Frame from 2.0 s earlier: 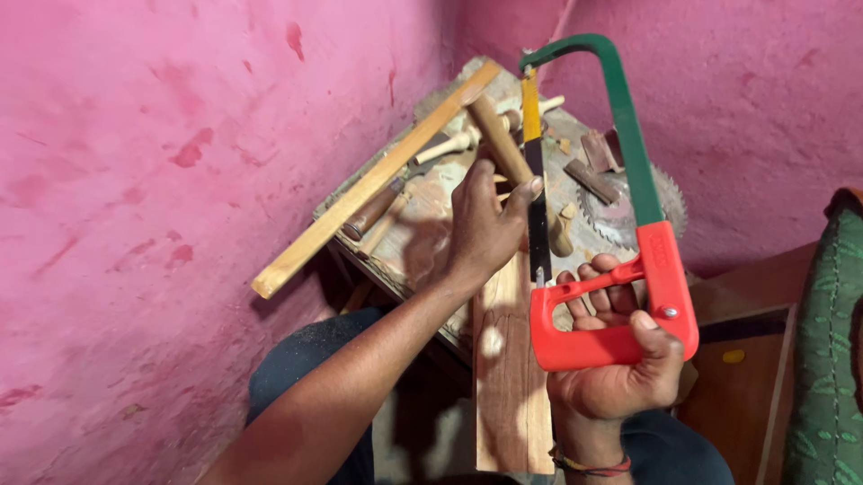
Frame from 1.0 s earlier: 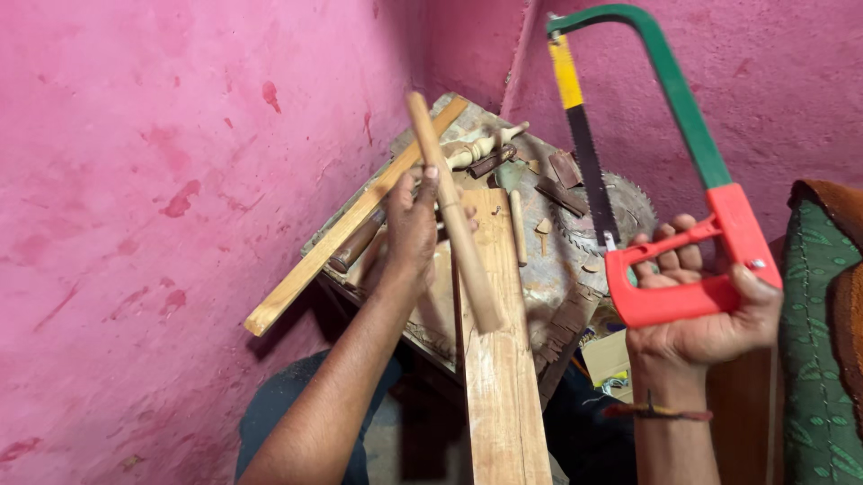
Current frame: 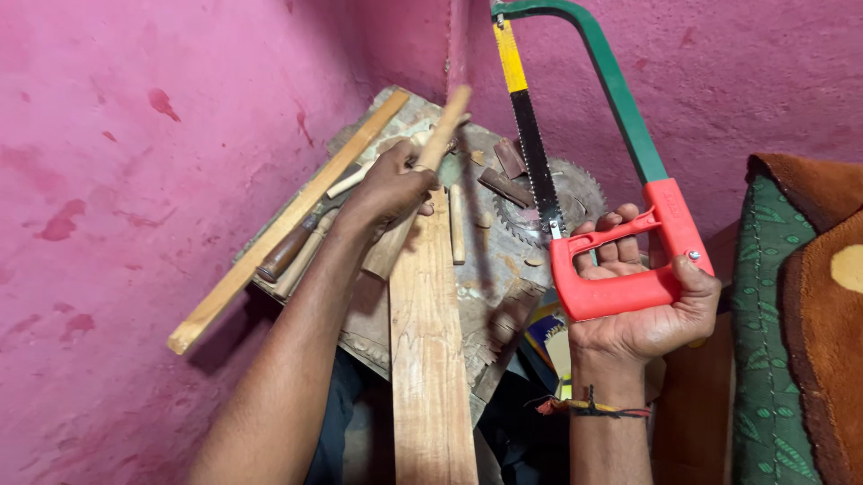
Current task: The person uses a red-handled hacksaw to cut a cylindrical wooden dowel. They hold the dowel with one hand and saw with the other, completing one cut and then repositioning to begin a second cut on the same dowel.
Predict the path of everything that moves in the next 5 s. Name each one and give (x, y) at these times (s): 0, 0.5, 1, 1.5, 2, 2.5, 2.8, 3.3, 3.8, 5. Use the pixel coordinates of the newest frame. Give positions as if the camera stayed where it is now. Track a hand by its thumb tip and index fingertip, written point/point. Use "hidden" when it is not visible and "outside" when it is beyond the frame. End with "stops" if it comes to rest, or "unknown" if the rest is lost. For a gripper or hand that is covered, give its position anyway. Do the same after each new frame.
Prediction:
red-handled hacksaw: (634, 172) (646, 179) (638, 186) (633, 188) (624, 191) (616, 192) (613, 192) (607, 195) (569, 194) (654, 195)
cylindrical wooden dowel: (422, 178) (410, 143) (397, 177) (413, 194) (420, 203) (419, 209) (423, 211) (424, 211) (433, 216) (432, 219)
left hand: (431, 187)/(420, 163) (414, 160)/(406, 155) (381, 156)/(386, 166) (390, 170)/(396, 183) (386, 179)/(392, 194) (387, 189)/(388, 205) (391, 189)/(394, 207) (395, 191)/(397, 206) (402, 201)/(394, 221) (408, 213)/(387, 221)
right hand: (689, 261)/(654, 202) (711, 272)/(670, 213) (702, 277)/(663, 224) (692, 277)/(658, 218) (681, 277)/(649, 215) (673, 277)/(641, 217) (669, 275)/(640, 215) (664, 276)/(634, 217) (618, 270)/(593, 216) (689, 273)/(674, 221)

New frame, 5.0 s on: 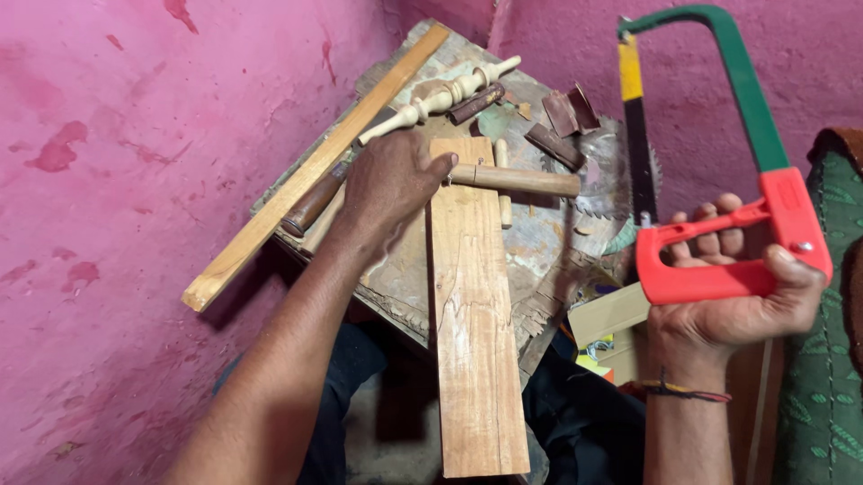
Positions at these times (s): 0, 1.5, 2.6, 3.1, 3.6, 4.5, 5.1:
red-handled hacksaw: (748, 164) (577, 161) (529, 173) (522, 174) (512, 180) (511, 187) (503, 188)
left hand: (449, 168)/(423, 176) (397, 185)/(416, 171) (457, 195)/(454, 155) (453, 195)/(449, 157) (466, 185)/(451, 150) (473, 177)/(458, 153) (469, 176)/(454, 158)
right hand: (785, 254)/(763, 195) (587, 262)/(587, 195) (531, 273)/(544, 206) (524, 272)/(536, 205) (514, 276)/(525, 207) (512, 282)/(519, 236) (531, 288)/(513, 222)

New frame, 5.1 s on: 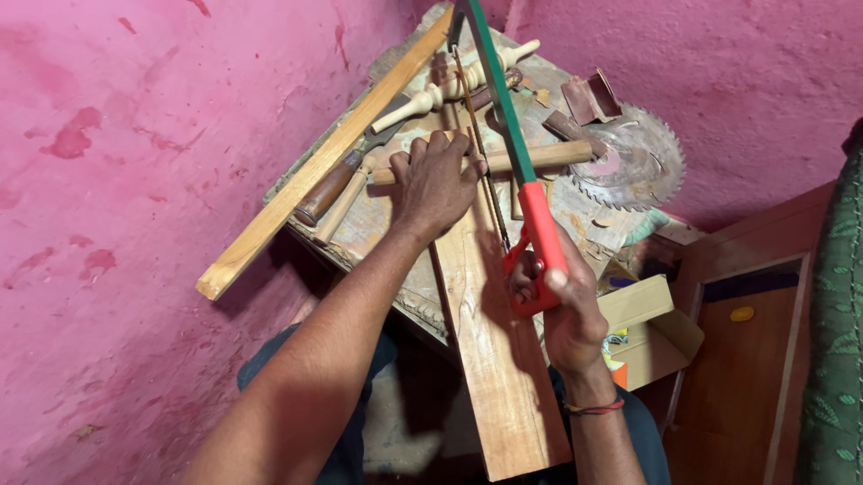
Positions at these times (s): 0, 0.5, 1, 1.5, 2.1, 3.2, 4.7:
red-handled hacksaw: (520, 178) (521, 181) (516, 152) (523, 165) (525, 161) (524, 163) (530, 158)
pale turned wooden spindle: (456, 85) (456, 85) (456, 85) (456, 85) (456, 85) (453, 85) (360, 124)
left hand: (484, 165)/(468, 147) (483, 162)/(467, 147) (481, 164)/(470, 146) (480, 163)/(470, 147) (485, 164)/(471, 150) (397, 135)/(385, 129) (291, 202)/(284, 183)
right hand: (548, 281)/(530, 213) (543, 260)/(539, 200) (542, 216)/(538, 175) (551, 231)/(546, 187) (551, 230)/(549, 186) (549, 235)/(547, 192) (558, 230)/(555, 183)

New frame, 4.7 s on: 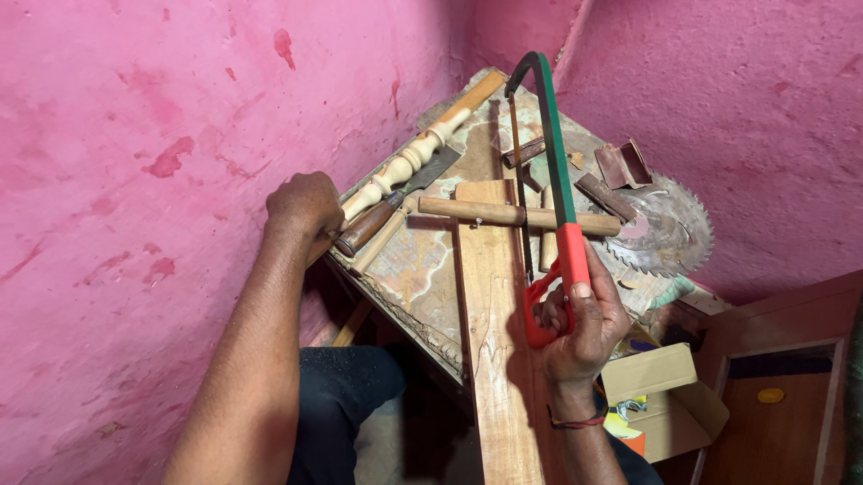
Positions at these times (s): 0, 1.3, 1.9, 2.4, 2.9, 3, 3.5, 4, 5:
red-handled hacksaw: (561, 216) (560, 216) (556, 215) (542, 209) (543, 216) (544, 218) (547, 219) (555, 219) (559, 223)
left hand: (329, 231)/(324, 212) (329, 238)/(326, 217) (514, 227)/(505, 198) (502, 224)/(498, 205) (506, 219)/(503, 199) (511, 218)/(504, 200) (505, 218)/(505, 191) (502, 219)/(510, 190) (520, 209)/(505, 188)
right hand: (583, 286)/(582, 241) (582, 283)/(582, 240) (576, 289)/(578, 242) (559, 283)/(564, 236) (562, 286)/(565, 240) (563, 289)/(566, 243) (566, 292)/(570, 246) (575, 292)/(580, 245) (581, 296)/(583, 249)

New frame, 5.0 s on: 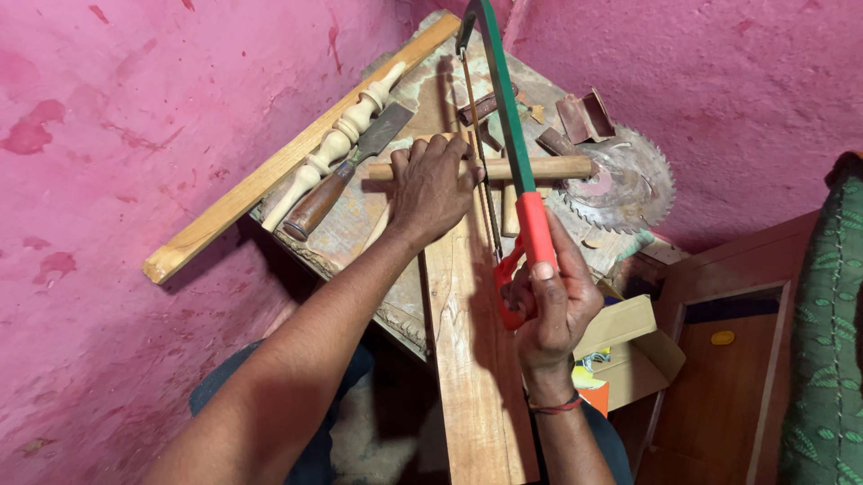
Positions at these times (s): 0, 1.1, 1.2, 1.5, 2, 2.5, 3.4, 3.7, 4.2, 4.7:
red-handled hacksaw: (520, 185) (494, 167) (496, 164) (492, 167) (492, 159) (496, 171) (486, 143) (495, 163) (489, 148) (487, 139)
cylindrical wooden dowel: (481, 170) (461, 174) (461, 174) (461, 173) (463, 177) stops
left hand: (481, 170)/(464, 148) (457, 178)/(445, 157) (459, 176)/(446, 156) (460, 175)/(443, 157) (462, 178)/(447, 162) stops
right hand: (546, 262)/(547, 211) (516, 245)/(519, 185) (519, 249)/(520, 184) (514, 247)/(516, 189) (518, 233)/(518, 181) (521, 247)/(520, 193) (513, 212)/(512, 162) (522, 237)/(520, 184) (515, 217)/(512, 167) (515, 208)/(512, 160)

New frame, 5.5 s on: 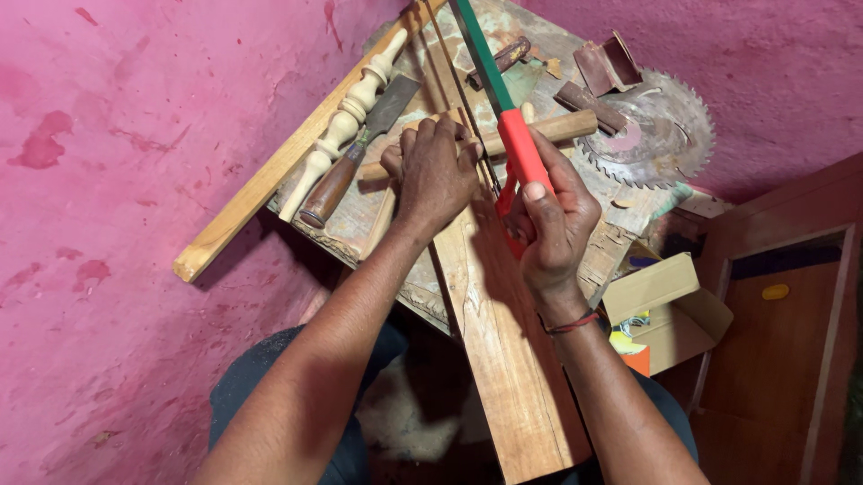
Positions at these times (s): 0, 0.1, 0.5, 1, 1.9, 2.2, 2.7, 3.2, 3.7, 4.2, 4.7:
red-handled hacksaw: (502, 110) (508, 122) (503, 102) (511, 120) (520, 112) (525, 121) (525, 123) (522, 119) (515, 107) (522, 123) (522, 124)
cylindrical wooden dowel: (480, 147) (481, 147) (481, 146) (485, 146) (496, 141) (500, 139) (500, 140) stops
right hand: (538, 181)/(533, 128) (544, 196)/(538, 140) (538, 170)/(531, 119) (549, 190)/(538, 136) (562, 179)/(547, 123) (573, 189)/(556, 138) (572, 191)/(557, 139) (568, 184)/(551, 131) (560, 168)/(542, 118) (571, 189)/(553, 134) (570, 193)/(554, 135)

